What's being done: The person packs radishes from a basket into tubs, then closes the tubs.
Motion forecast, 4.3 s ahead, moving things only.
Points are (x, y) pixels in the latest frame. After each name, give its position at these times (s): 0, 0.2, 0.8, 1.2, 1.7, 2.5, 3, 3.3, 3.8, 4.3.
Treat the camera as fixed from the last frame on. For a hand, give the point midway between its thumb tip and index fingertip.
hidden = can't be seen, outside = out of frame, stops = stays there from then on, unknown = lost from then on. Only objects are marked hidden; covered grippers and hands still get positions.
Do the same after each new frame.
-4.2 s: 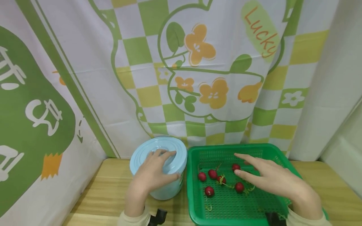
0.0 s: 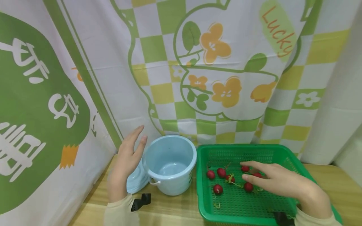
red radish: (221, 173) (221, 173) (221, 173) (221, 173) (221, 173) (221, 173) (221, 170) (220, 170) (220, 170) (208, 159)
left hand: (148, 131) (155, 134) (165, 140) stops
right hand: (243, 169) (244, 169) (245, 171) (245, 167) (239, 154) (220, 168) (219, 173) (218, 173) (217, 173) (208, 160)

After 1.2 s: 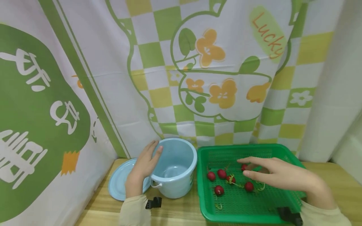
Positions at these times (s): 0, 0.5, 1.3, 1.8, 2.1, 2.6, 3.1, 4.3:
red radish: (222, 174) (222, 174) (222, 174) (221, 171) (220, 170) (219, 171) (208, 159) (181, 147)
right hand: (243, 166) (238, 153) (220, 169) (219, 173) (218, 174) (217, 174) (208, 161) (182, 148)

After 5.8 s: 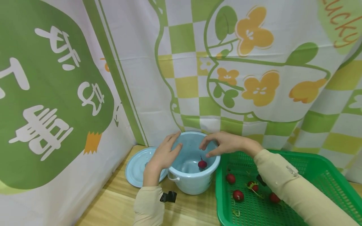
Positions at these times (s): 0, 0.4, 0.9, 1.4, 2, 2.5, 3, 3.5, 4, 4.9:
red radish with yellow-green stems: (253, 186) (253, 186) (253, 186) (253, 186) (253, 186) (253, 188) (252, 187) (251, 184) (236, 166) (199, 142)
right hand: (206, 151) (209, 149) (226, 145) (246, 165) (253, 183) (255, 189) (255, 190) (253, 185) (237, 164) (202, 140)

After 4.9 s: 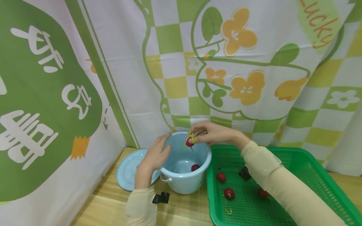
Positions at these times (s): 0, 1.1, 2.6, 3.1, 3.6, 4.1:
red radish with yellow-green stems: (190, 142) (191, 149) (190, 155) hidden hidden hidden
right hand: (193, 139) (194, 146) (193, 149) (193, 149) (193, 149) (201, 145)

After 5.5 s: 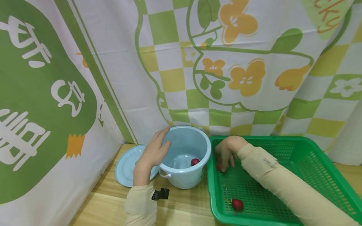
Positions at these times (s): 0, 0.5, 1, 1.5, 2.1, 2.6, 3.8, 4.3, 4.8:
red radish: (221, 167) (223, 169) (223, 168) (223, 165) (209, 139) (194, 137) hidden hidden hidden
right hand: (224, 169) (224, 172) (224, 170) (222, 166) (211, 141) (197, 139) (195, 151) stops

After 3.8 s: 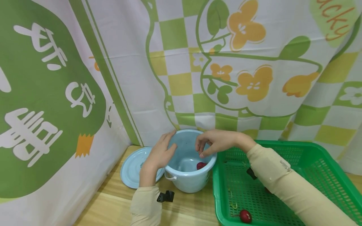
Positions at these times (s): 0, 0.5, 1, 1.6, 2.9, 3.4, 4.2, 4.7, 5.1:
red radish: (267, 169) (267, 169) (267, 169) (267, 169) hidden hidden (261, 166) (242, 160) (226, 148)
right hand: (201, 154) (201, 154) (203, 152) (225, 148) unknown

